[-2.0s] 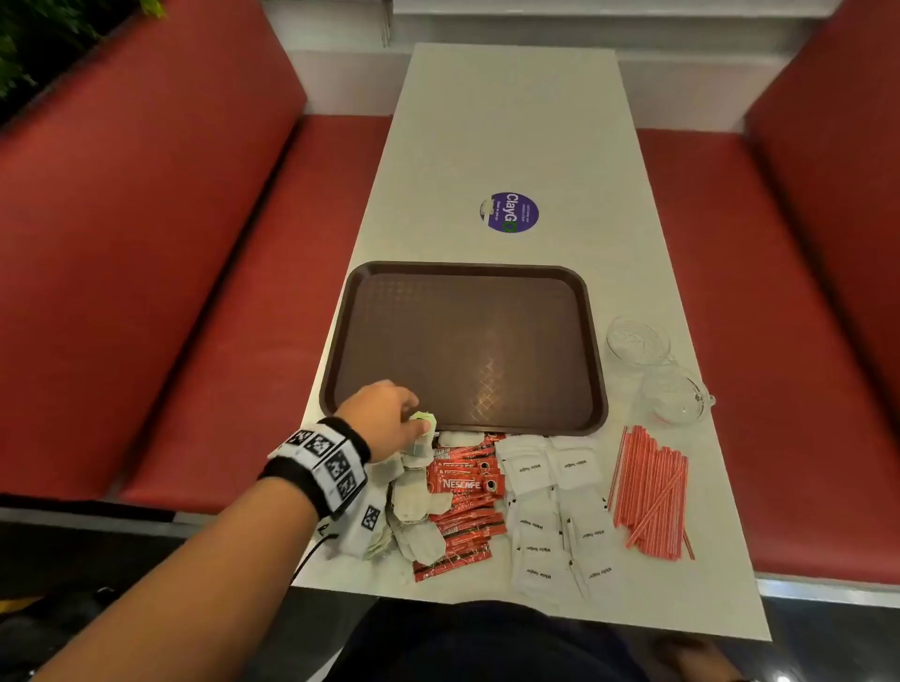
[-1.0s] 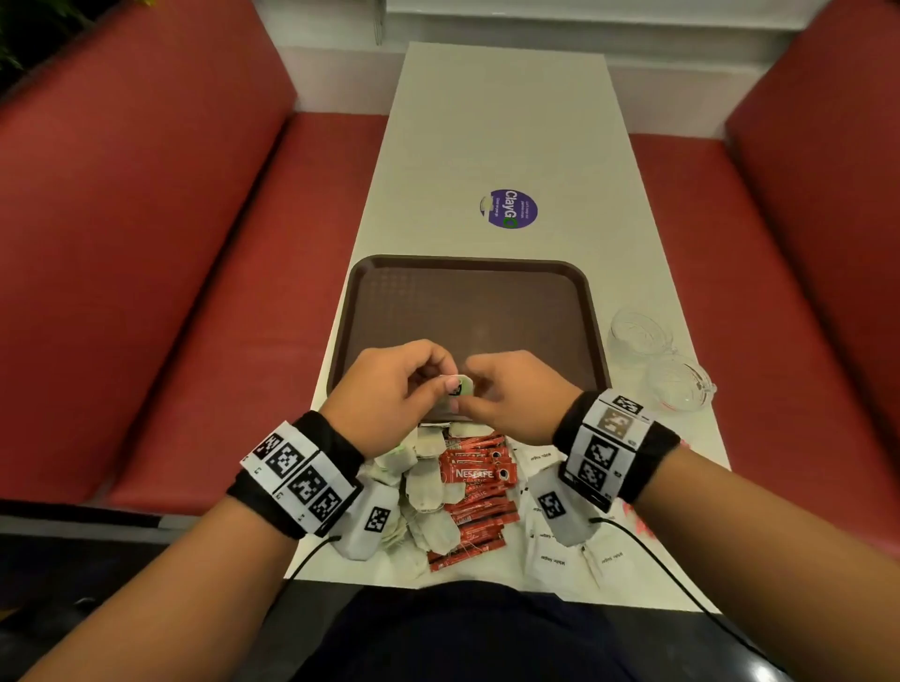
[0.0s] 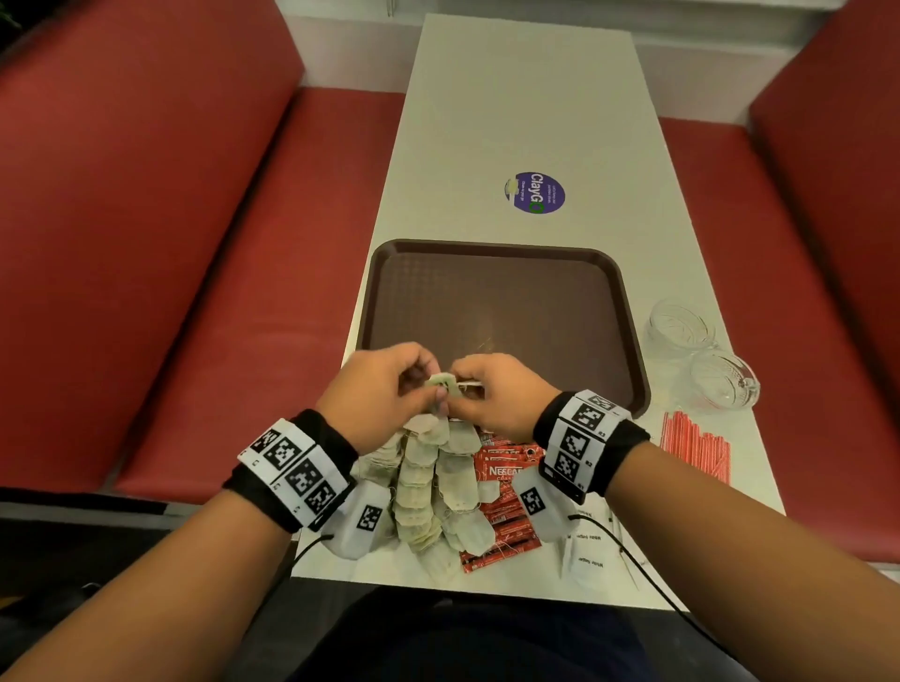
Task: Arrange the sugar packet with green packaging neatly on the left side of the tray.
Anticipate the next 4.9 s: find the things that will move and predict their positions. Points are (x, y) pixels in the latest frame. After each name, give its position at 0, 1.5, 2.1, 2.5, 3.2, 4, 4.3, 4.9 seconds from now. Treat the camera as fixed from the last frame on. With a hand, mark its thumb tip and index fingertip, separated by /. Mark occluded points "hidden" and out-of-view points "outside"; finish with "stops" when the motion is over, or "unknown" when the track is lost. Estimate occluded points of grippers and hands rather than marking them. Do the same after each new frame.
green-tagged tea bag: (470, 384) (455, 341) (490, 355) (506, 390) (485, 347) (419, 268) (390, 269) (397, 267)
green-tagged tea bag: (442, 385) (431, 343) (393, 247) (391, 257) hidden hidden (393, 252) (393, 252)
left hand: (445, 393)/(438, 386) (434, 323)/(433, 329) (383, 249)/(383, 251) (385, 261)/(380, 253) (432, 259)/(432, 256) (409, 267)/(416, 263) (385, 260)/(387, 254) (398, 279)/(398, 272)
right hand: (435, 401)/(454, 402) (442, 353)/(443, 339) (470, 373)/(473, 364) (491, 413)/(492, 411) (482, 354)/(487, 353) (468, 382)/(472, 363) (502, 415)/(498, 411) (503, 418)/(499, 414)

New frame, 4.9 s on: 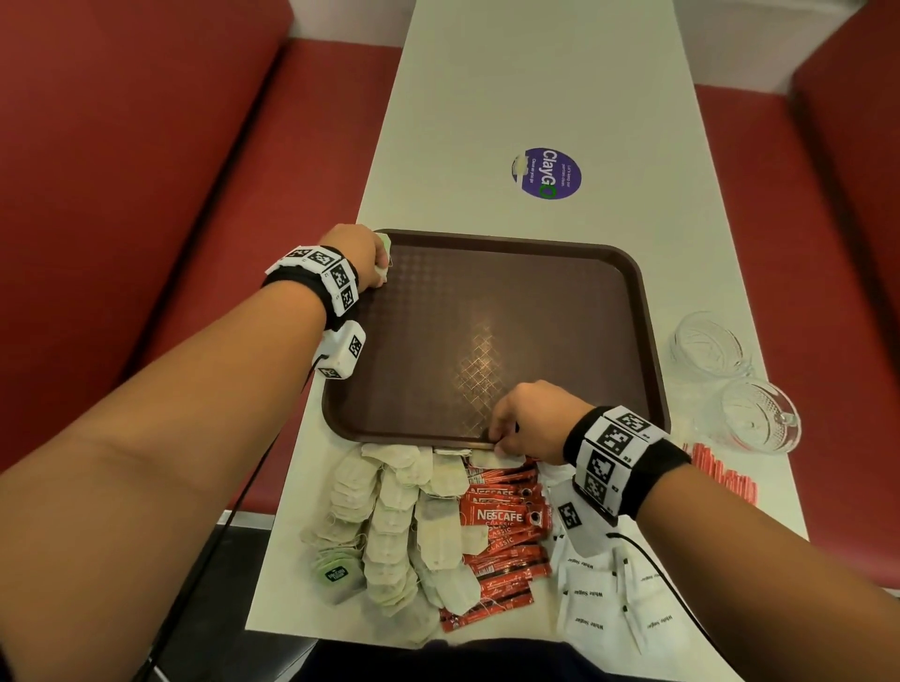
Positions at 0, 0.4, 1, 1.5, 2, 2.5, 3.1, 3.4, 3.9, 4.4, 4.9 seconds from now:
green-tagged tea bag: hidden hidden (399, 450) (417, 396) (375, 280) (372, 277) (379, 281) (370, 271) stops
green-tagged tea bag: hidden hidden (437, 488) (454, 393) (462, 353) (474, 355) (460, 347) (460, 335) (418, 300) (372, 284) (379, 288)
left hand: (383, 276)/(383, 267) (407, 341)/(411, 329) (387, 447)/(394, 440) (405, 395)/(407, 390) (371, 292)/(364, 276) (372, 288)/(353, 273) (379, 261)/(384, 257) (449, 339)/(443, 333) (400, 283)/(405, 282) (363, 267)/(365, 269) (391, 290)/(362, 283)
right hand: (497, 448)/(492, 442) (471, 460)/(469, 439) (443, 486)/(443, 480) (417, 403)/(434, 390) (452, 360)/(459, 349) (460, 359)/(466, 362) (447, 348)/(457, 351) (437, 339)/(451, 342) (429, 360)/(437, 329) (477, 451)/(474, 443) (481, 450)/(474, 445)

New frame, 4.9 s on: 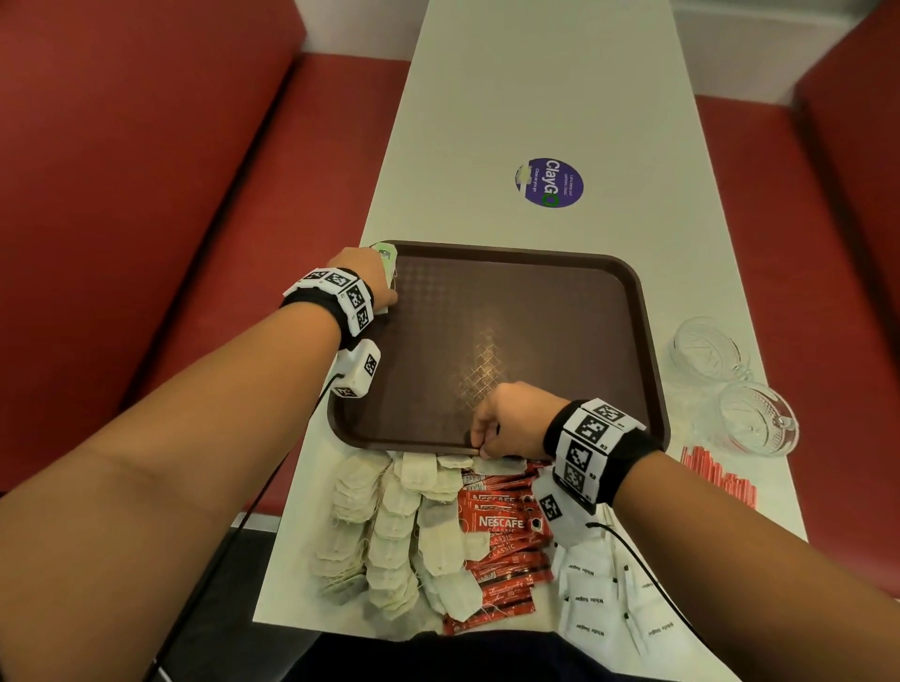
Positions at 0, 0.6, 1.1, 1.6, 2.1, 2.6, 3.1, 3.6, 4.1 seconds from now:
green-tagged tea bag: hidden hidden (451, 450) (453, 455) (438, 399) (424, 366) (376, 305) (381, 307) hidden
green-tagged tea bag: (498, 467) (497, 466) (486, 433) (490, 400) (473, 371) (456, 363) (461, 347) (454, 350) (449, 343)
left hand: (397, 295)/(369, 288) (459, 474)/(458, 459) (449, 430)/(452, 434) (454, 447)/(449, 442) (435, 386)/(433, 383) (419, 358)/(419, 358) (372, 292)/(367, 290) (392, 305)/(365, 299) (447, 338)/(443, 334)
right hand: (484, 451)/(476, 446) (518, 479)/(502, 466) (497, 438)/(522, 442) (482, 411)/(488, 402) (466, 386)/(455, 377) (436, 379)/(436, 376) (457, 356)/(448, 360) (445, 352)/(449, 356) (432, 340)/(447, 351)

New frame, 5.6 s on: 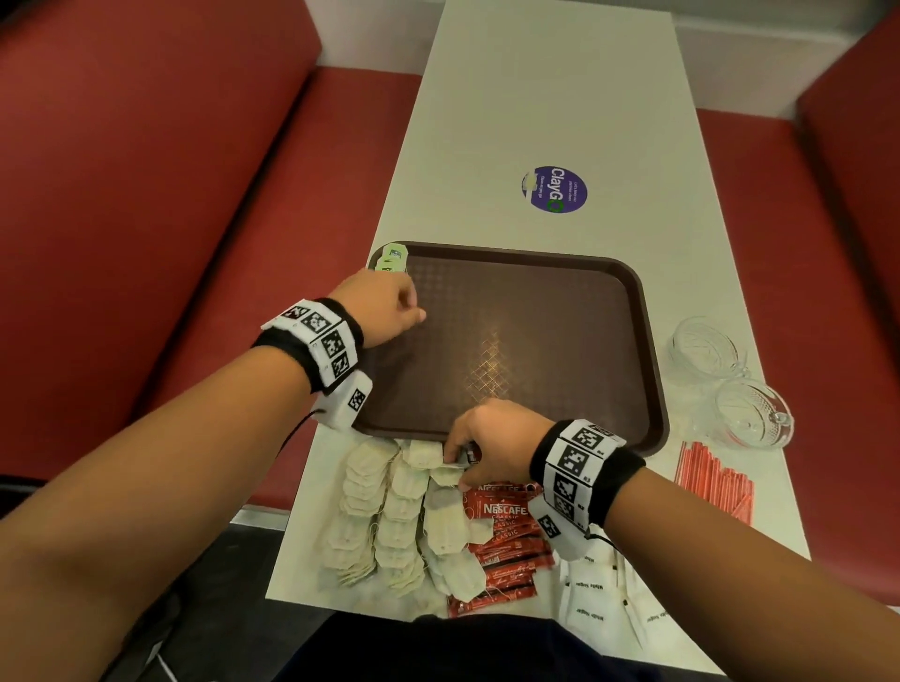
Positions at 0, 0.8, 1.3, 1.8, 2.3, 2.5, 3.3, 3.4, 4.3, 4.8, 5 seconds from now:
green-tagged tea bag: hidden (432, 420) (426, 366) (377, 321) (381, 321) (382, 319) hidden hidden (381, 310) stops
green-tagged tea bag: hidden (472, 411) (459, 375) (456, 365) (467, 361) (464, 361) (420, 326) (395, 316) (384, 335) (376, 327) (376, 327)
green-tagged tea bag: hidden hidden hidden hidden hidden hidden hidden hidden (443, 447) (467, 411) (470, 411)
left hand: (424, 314)/(410, 313) (428, 417)/(433, 411) (424, 378)/(431, 359) (371, 321)/(365, 310) (382, 348)/(379, 325) (382, 339)/(379, 324) (403, 313)/(402, 314) (384, 303)/(384, 303) (395, 326)/(373, 314) (420, 441)/(422, 421) (418, 475)/(423, 453)
right hand: (458, 486)/(447, 463) (469, 415)/(489, 417) (423, 381)/(434, 385) (452, 373)/(457, 368) (458, 370)/(460, 370) (451, 366)/(454, 369) (426, 395)/(428, 366) (430, 428)/(428, 392) (445, 446)/(454, 445) (459, 423)/(480, 419) (458, 422)/(470, 412)

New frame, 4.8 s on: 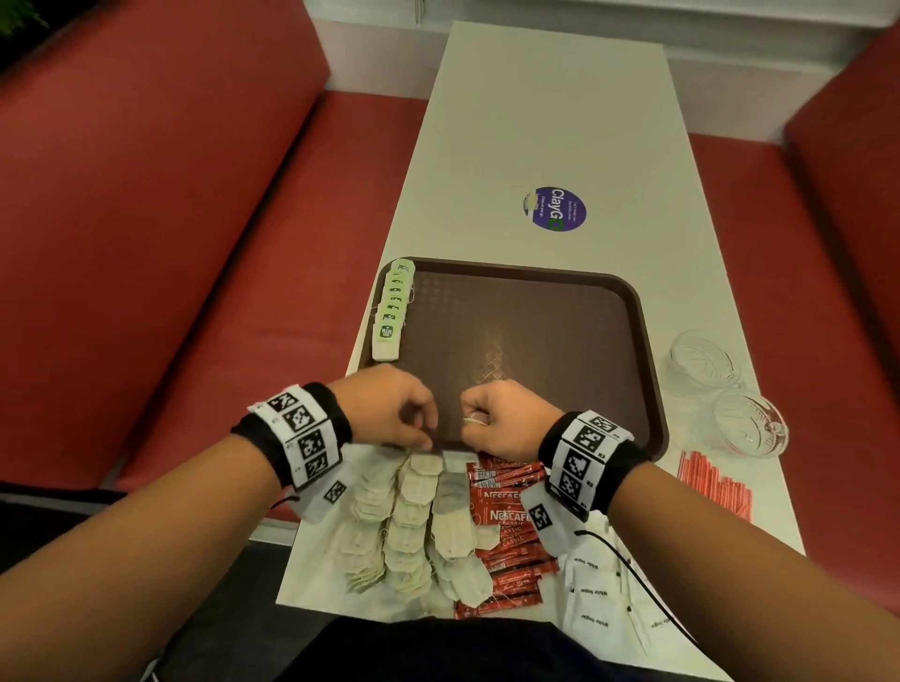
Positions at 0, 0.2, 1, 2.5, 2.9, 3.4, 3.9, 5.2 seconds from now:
green-tagged tea bag: (425, 464) (429, 465) (438, 394) hidden hidden (388, 342) stops
green-tagged tea bag: (475, 419) (478, 420) (469, 398) (462, 383) (446, 364) (386, 359) (392, 362) (387, 355)
left hand: (430, 448)/(431, 429) (427, 482)/(432, 460) (435, 395)/(438, 387) (453, 373)/(450, 371) (428, 345)/(434, 347) (376, 336)/(379, 341) (396, 363)/(381, 349) (423, 438)/(430, 440)
right hand: (467, 431)/(488, 427) (467, 430)/(478, 420) (444, 408)/(451, 405) (443, 378)/(454, 383) (434, 405)/(450, 387) (450, 505)/(458, 480) (458, 566)/(440, 507) (474, 456)/(470, 436)

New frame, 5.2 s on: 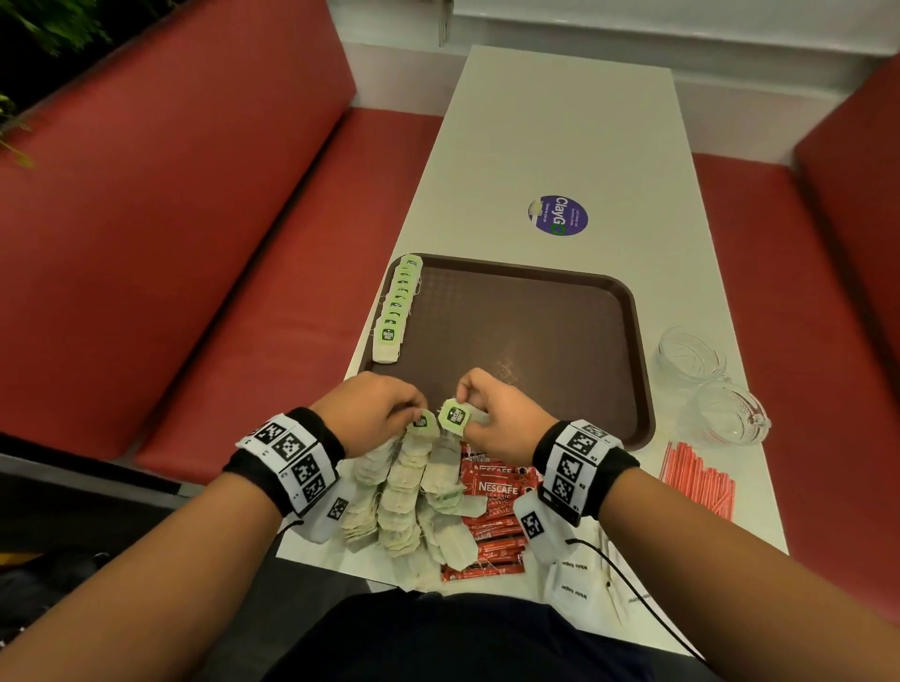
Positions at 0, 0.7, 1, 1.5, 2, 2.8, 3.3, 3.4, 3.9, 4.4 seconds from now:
green-tagged tea bag: (423, 425) (437, 385) (430, 374) (385, 350) (391, 352) (392, 347) (393, 344) (393, 344) (393, 344) hidden
green-tagged tea bag: (454, 416) (463, 386) (463, 377) (469, 381) (464, 386) (387, 350) (382, 366) (384, 371) (387, 372) hidden
green-tagged tea bag: hidden hidden hidden hidden hidden hidden hidden hidden (441, 460) (451, 420)
left hand: (419, 410)/(425, 413) (435, 368)/(441, 374) (426, 373)/(430, 368) (383, 343)/(382, 331) (397, 369)/(394, 355) (388, 336)/(387, 338) (386, 345)/(381, 343) (390, 365)/(378, 357) (405, 357)/(375, 353) (422, 389)/(414, 386)
right hand: (465, 429)/(462, 409) (443, 397)/(448, 396) (439, 389)/(441, 384) (464, 387)/(469, 388) (454, 379)/(460, 386) (436, 465)/(438, 434) (448, 498)/(430, 466) (443, 498)/(428, 468) (437, 442)/(437, 446) (435, 412)/(453, 414)

